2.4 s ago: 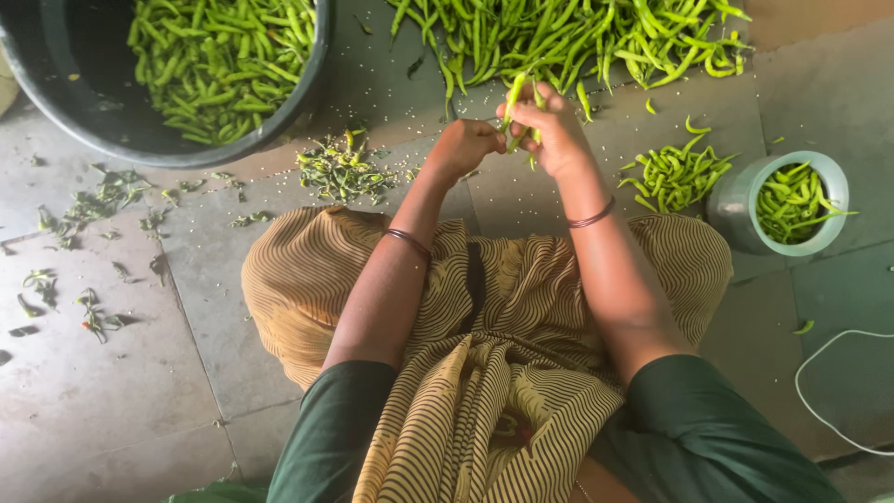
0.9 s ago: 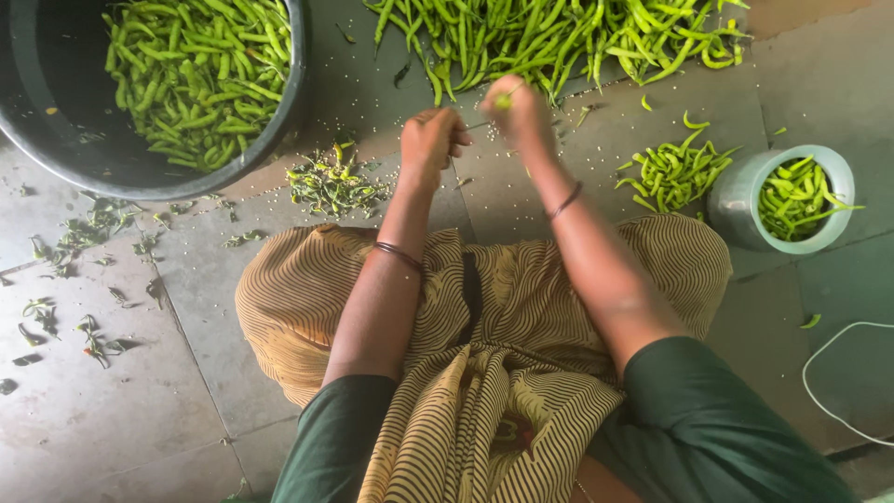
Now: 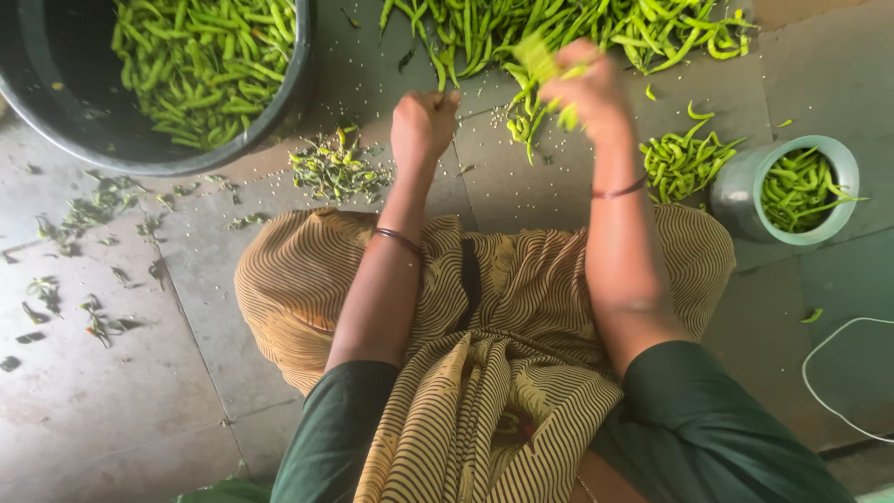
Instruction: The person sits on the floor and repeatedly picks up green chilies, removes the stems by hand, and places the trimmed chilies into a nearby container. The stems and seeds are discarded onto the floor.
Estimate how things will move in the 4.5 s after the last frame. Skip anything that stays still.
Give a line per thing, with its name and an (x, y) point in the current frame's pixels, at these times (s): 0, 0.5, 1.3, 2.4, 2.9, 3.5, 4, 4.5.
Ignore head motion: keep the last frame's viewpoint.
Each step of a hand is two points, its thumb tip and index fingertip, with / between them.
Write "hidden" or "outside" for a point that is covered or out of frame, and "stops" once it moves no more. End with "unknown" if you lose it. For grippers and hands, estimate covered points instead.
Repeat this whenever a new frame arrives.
bunch of green chilies: (550, 78) (533, 83) (549, 71) (525, 110) (520, 81) hidden hidden hidden
left hand: (458, 96)/(446, 110) (465, 97)/(475, 98) (481, 91)/(480, 122) (484, 115)/(485, 93) (474, 90)/(473, 96) (486, 92)/(492, 108) (489, 95)/(474, 94) (493, 125)/(494, 123)
right hand: (546, 98)/(551, 80) (526, 92)/(531, 78) (516, 97)/(520, 70) (535, 128)/(543, 117) (510, 114)/(509, 93) outside (538, 95)/(540, 106) (500, 98)/(505, 87)

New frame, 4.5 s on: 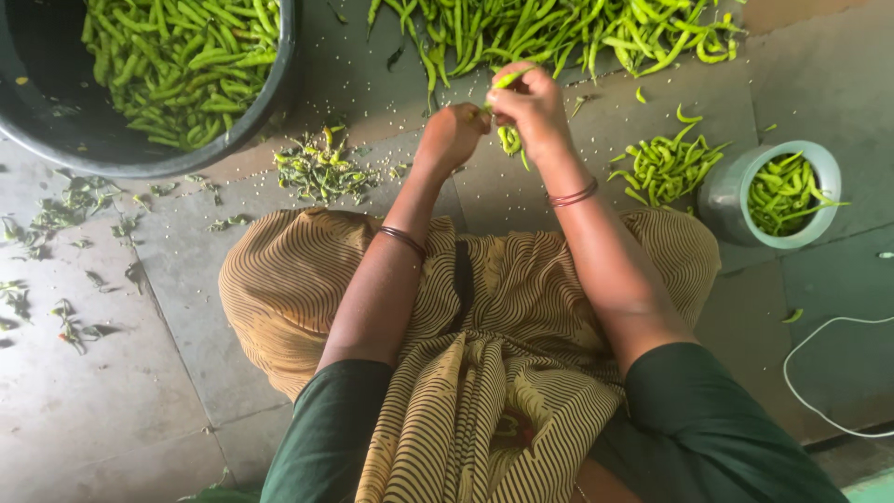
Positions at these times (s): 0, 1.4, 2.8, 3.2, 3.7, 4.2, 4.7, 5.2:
bunch of green chilies: (506, 101) (518, 138) hidden (518, 111) (537, 122) (516, 127) (494, 131) (504, 107)
left hand: (486, 121)/(486, 118) (452, 84)/(445, 77) (688, 131)/(670, 126) (480, 65)/(491, 73) (484, 116)/(486, 114) (459, 126)/(456, 126) (439, 90)/(438, 88) (481, 133)/(484, 132)
right hand: (494, 93)/(499, 82) (510, 120)/(511, 124) (468, 207)/(465, 208) (515, 107)/(510, 103) (526, 116)/(534, 116) (492, 123)/(492, 134) (495, 139)/(508, 128) (509, 99)/(516, 86)

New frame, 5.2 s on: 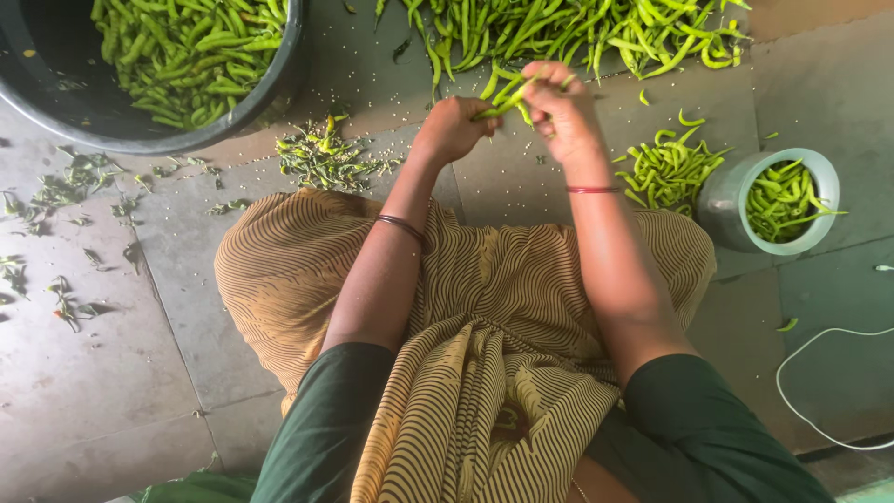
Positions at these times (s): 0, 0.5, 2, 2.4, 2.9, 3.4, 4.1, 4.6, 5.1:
bunch of green chilies: (517, 96) (493, 131) (541, 99) (496, 115) (539, 120) (519, 107) (517, 121) (515, 115) (512, 108)
small green chili: (448, 78) (453, 80) (450, 85) (444, 95) (458, 94) (465, 101) (473, 109) (458, 93) (455, 96)
left hand: (491, 124)/(494, 123) (466, 84)/(465, 87) (470, 69)/(467, 75) (463, 89)/(466, 97) (490, 106)/(486, 112) (476, 96)/(484, 107) (485, 114)/(482, 107) (463, 92)/(458, 95) (472, 100)/(472, 94)
right hand: (522, 89)/(529, 76) (494, 122)/(482, 121) (534, 65)/(535, 67) (485, 118)/(484, 101) (514, 93)/(512, 86) (494, 110)/(509, 102) (504, 103)/(504, 91) (461, 119)/(457, 98) (488, 94)/(489, 84)

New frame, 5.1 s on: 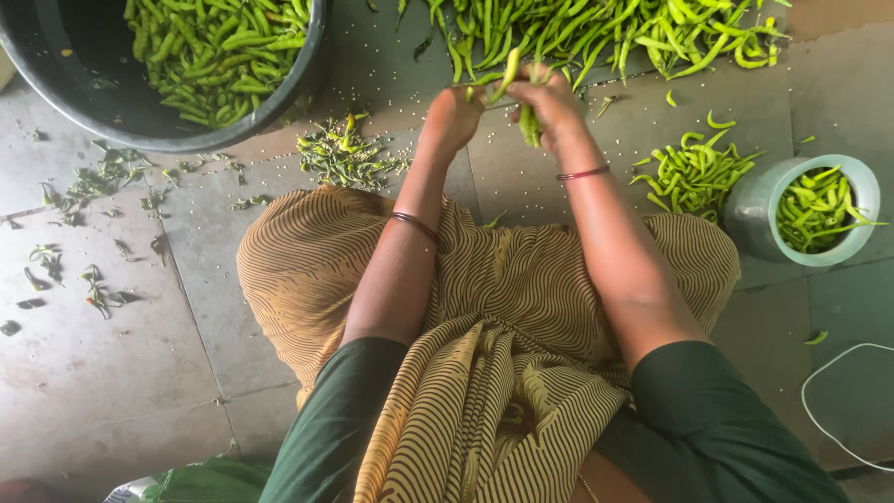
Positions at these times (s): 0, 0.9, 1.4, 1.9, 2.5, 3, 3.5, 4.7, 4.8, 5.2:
bunch of green chilies: (525, 106) (522, 99) (545, 98) (548, 107) (558, 113) (525, 111) hidden hidden hidden hidden
small green chili: (469, 94) (474, 89) (484, 99) (475, 87) (490, 109) (472, 96) (455, 84) (413, 67) (422, 67) (450, 73)
left hand: (486, 97)/(486, 92) (492, 92)/(494, 96) (504, 107)/(505, 123) (497, 73)/(502, 93) (507, 108)/(508, 103) (489, 104)/(487, 106) (466, 73)/(464, 77) (435, 56)/(438, 57) (443, 58)/(447, 57) (474, 65)/(477, 81)
right hand: (502, 91)/(504, 83) (529, 99)/(524, 88) (529, 83)/(538, 80) (545, 74)/(545, 70) (543, 97)/(547, 92) (502, 93)/(508, 76) unknown

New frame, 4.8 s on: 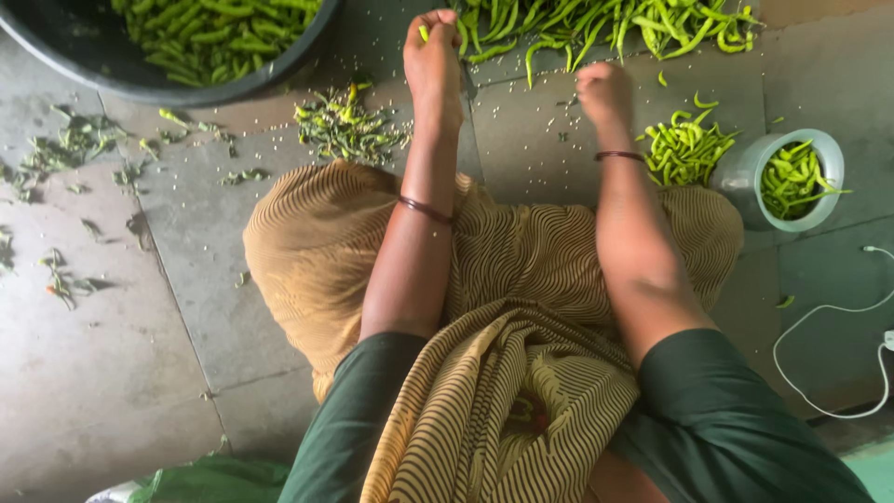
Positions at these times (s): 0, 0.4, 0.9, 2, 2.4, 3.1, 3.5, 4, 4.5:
bunch of green chilies: hidden hidden (539, 36) outside outside (577, 32) (568, 58) (559, 75) (631, 68)
small green chili: (423, 34) (452, 41) (499, 90) (468, 46) (466, 48) (487, 65) (511, 83) (493, 65) (469, 60)
left hand: (446, 24)/(450, 24) (478, 33)/(479, 51) (517, 96)/(507, 108) (498, 44)/(503, 58) (497, 50)/(498, 56) (514, 63)/(515, 66) (533, 86)/(523, 106) (522, 56)/(519, 90) (499, 50)/(505, 67)
right hand: (584, 75)/(581, 71) (529, 65)/(530, 62) (531, 69)/(532, 48) outside outside (562, 42)/(568, 29) (550, 74)/(563, 57) (530, 91)/(540, 69) (634, 43)/(632, 33)

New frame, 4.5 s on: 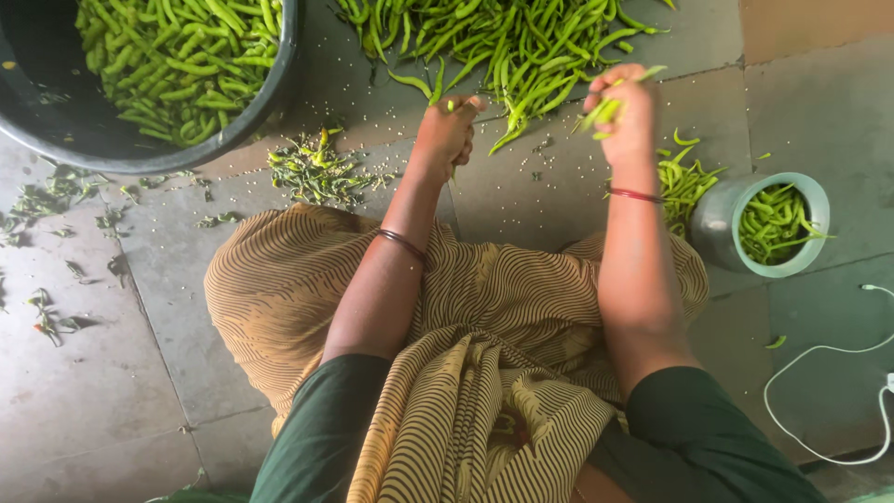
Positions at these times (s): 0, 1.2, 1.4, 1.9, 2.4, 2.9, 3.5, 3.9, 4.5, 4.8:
bunch of green chilies: (606, 109) (534, 125) (535, 123) (569, 101) (532, 117) (534, 127) (556, 94) (549, 74) (547, 116) (561, 117)
small green chili: (450, 106) (472, 111) (480, 119) (468, 109) (476, 122) (489, 140) (466, 112) (468, 103) (505, 145) (465, 108)
left hand: (478, 97)/(485, 112) (498, 99)/(504, 102) (509, 112)/(508, 129) (481, 116)/(489, 119) (492, 123)/(488, 116) (504, 144)/(503, 139) (481, 117)/(485, 128) (494, 105)/(483, 103) (518, 151)/(509, 149) (492, 109)/(495, 123)
right hand: (608, 87)/(606, 77) (511, 120)/(520, 96) (519, 108)/(525, 101) (546, 90)/(554, 87) (525, 117)/(535, 107) (514, 116)/(518, 114) (549, 97)/(543, 81) (534, 84)/(536, 74) (536, 101)/(538, 102) (543, 103)/(546, 94)

